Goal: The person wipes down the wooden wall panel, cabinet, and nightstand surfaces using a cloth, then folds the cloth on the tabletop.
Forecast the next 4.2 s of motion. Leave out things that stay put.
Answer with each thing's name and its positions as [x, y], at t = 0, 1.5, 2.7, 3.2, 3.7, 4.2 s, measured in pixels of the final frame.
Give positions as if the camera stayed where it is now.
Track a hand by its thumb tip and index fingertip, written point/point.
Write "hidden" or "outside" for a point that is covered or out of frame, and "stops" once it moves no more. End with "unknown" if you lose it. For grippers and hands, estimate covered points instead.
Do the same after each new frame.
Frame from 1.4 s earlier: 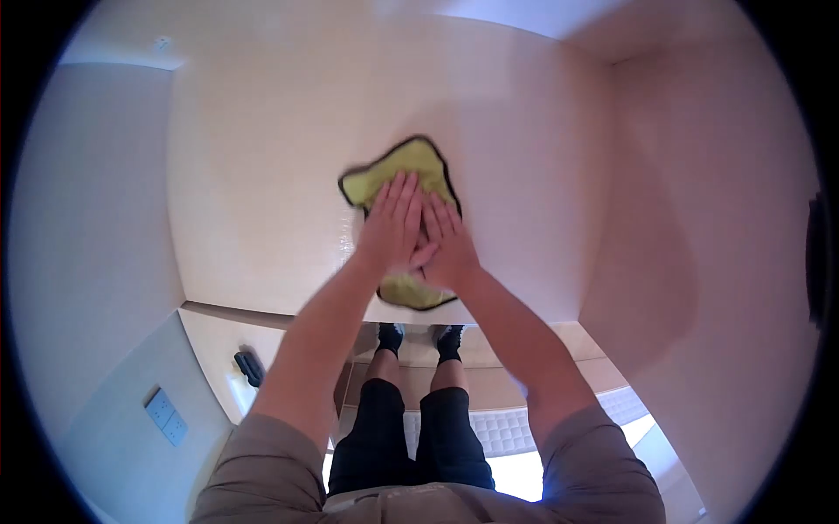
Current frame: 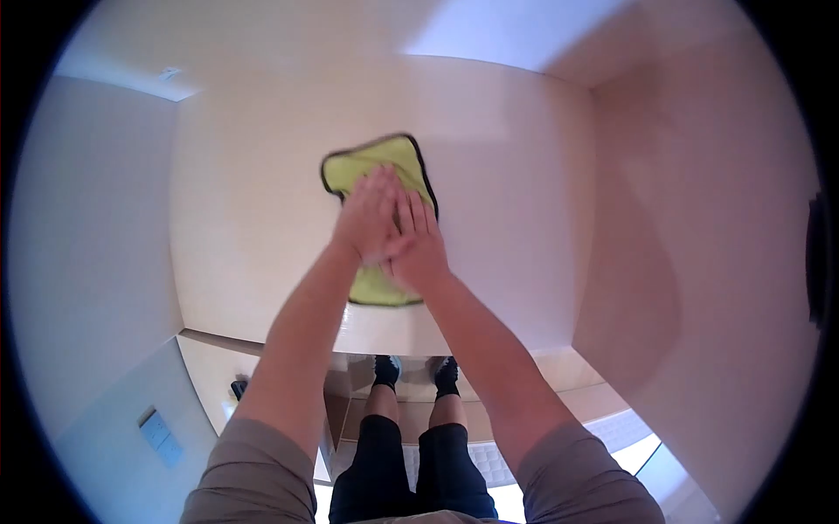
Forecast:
yellow-green cloth with black trim: [383, 214] [440, 214] [429, 281] [439, 315] [429, 481] outside
left hand: [412, 240]/[394, 182] [430, 236]/[433, 194] [427, 300]/[415, 262] [419, 333]/[415, 317] [383, 489]/[385, 485] [297, 523]/outside
right hand: [385, 252]/[387, 207] [447, 265]/[439, 218] [447, 327]/[429, 279] [462, 334]/[438, 314] [455, 471]/[448, 465] outside

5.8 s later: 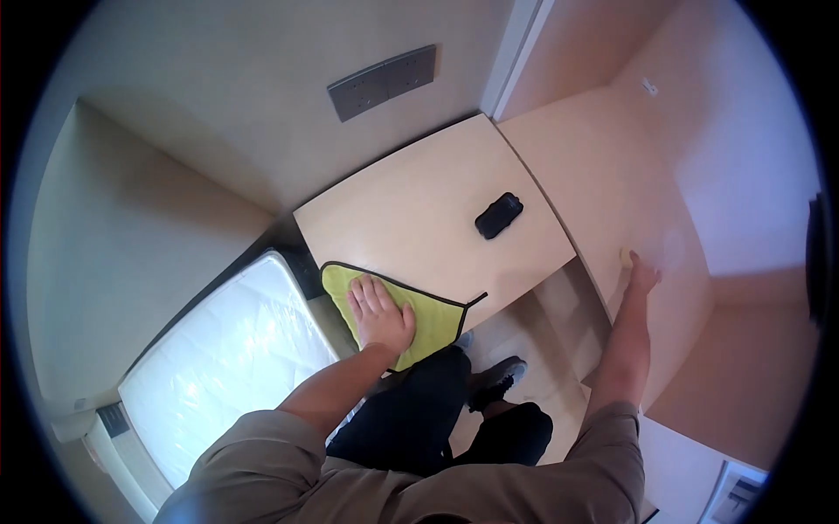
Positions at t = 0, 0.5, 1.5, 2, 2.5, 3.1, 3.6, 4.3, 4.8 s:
yellow-green cloth with black trim: [396, 314] [397, 316] [397, 315] [395, 303] [340, 245] [366, 285] [514, 236] [350, 224] [463, 283]
small black device: [498, 215] [505, 218] [647, 306] stops
left hand: [404, 306]/[372, 280] [406, 306]/[374, 279] [408, 302]/[381, 271] [426, 306]/[415, 266] [358, 231]/[350, 192] [402, 281]/[382, 243] [543, 231]/[530, 195] [365, 219]/[356, 182] [491, 295]/[482, 249]
right hand: [637, 250]/[655, 261] [483, 235]/[495, 212] [551, 438]/[589, 410] [519, 476]/[542, 473] [525, 468]/[548, 468] [526, 465]/[552, 464] [525, 458]/[555, 453] [532, 457]/[559, 450] [519, 450]/[551, 443]

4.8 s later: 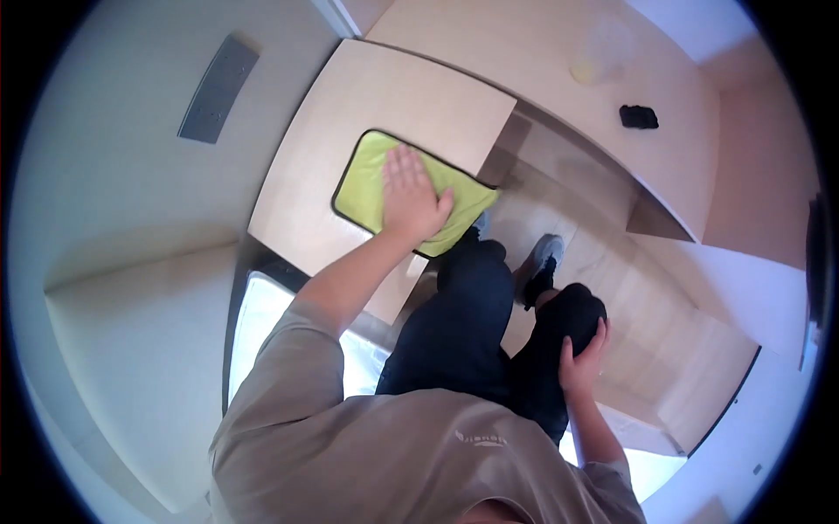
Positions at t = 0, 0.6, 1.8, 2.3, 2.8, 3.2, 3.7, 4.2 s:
yellow-green cloth with black trim: [409, 194] [435, 129] [359, 88] [371, 232] [363, 196] [355, 146] [373, 257] [369, 227]
left hand: [446, 189]/[408, 151] [453, 121]/[418, 91] [352, 87]/[336, 68] [364, 238]/[344, 210] [359, 204]/[336, 181] [351, 144]/[325, 127] [367, 259]/[340, 233] [365, 229]/[346, 200]
right hand: [570, 339]/[603, 318] [528, 261]/[558, 226] [353, 83]/[360, 56] [363, 234]/[365, 193] [361, 197]/[359, 160] [354, 143]/[356, 111] [368, 257]/[373, 219] [367, 228]/[366, 191]

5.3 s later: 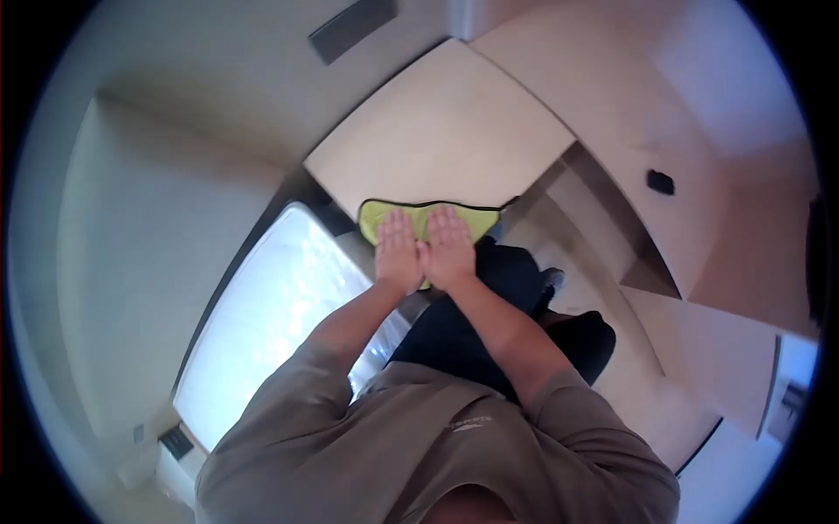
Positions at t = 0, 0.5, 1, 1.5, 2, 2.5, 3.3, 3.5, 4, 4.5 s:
yellow-green cloth with black trim: [426, 236] [503, 159] [528, 126] [435, 211] [396, 211] [362, 159] [435, 218] [442, 206] [445, 133] [453, 199]
left hand: [421, 244]/[402, 215] [511, 159]/[492, 130] [531, 126]/[519, 98] [429, 217]/[417, 185] [386, 226]/[379, 197] [344, 165]/[341, 141] unknown
right hand: [421, 243]/[433, 212] [512, 158]/[525, 136] [535, 127]/[552, 110] [431, 216]/[453, 182] [382, 219]/[390, 186] [346, 159]/[353, 132] [437, 220]/[445, 188] [439, 212]/[447, 180] [443, 127]/[453, 104] [449, 203]/[464, 169]

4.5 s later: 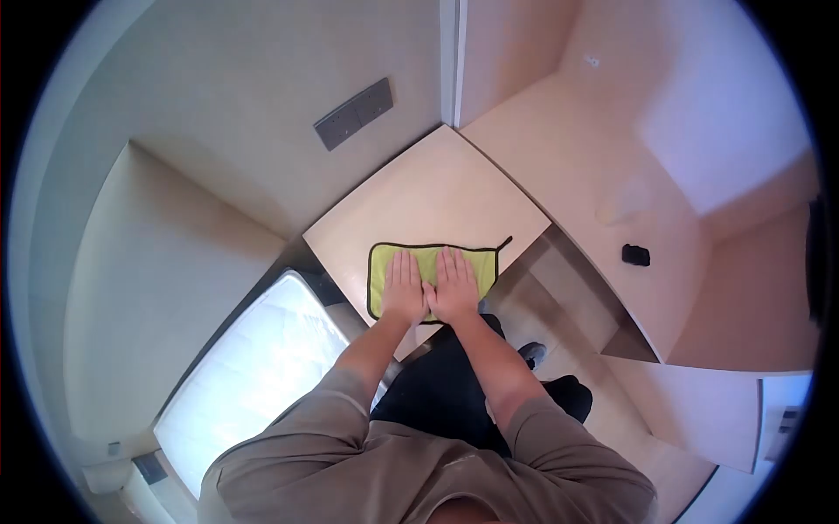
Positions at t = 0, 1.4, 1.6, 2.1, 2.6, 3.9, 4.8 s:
yellow-green cloth with black trim: [431, 279] [433, 264] [432, 282] [446, 236] [451, 197] [521, 301] hidden
left hand: [425, 284]/[409, 255] [426, 264]/[410, 238] unknown
right hand: [428, 283]/[443, 251] [429, 263]/[444, 232] [430, 283]/[447, 253] [441, 234]/[455, 207] [449, 192]/[463, 172] [531, 298]/[523, 300] outside

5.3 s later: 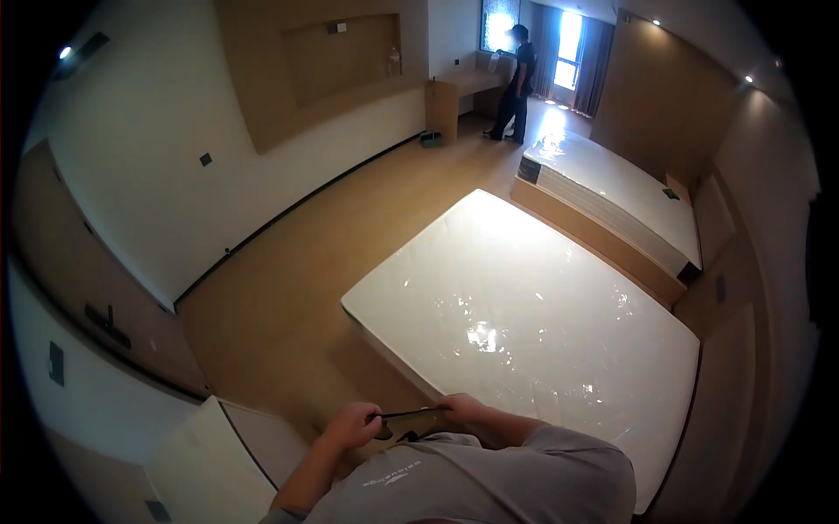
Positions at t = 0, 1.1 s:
yellow-green cloth with black trim: [404, 419] [251, 310]
left hand: [377, 420]/[377, 416] [218, 360]/[214, 359]
right hand: [440, 413]/[434, 406] [270, 261]/[268, 261]

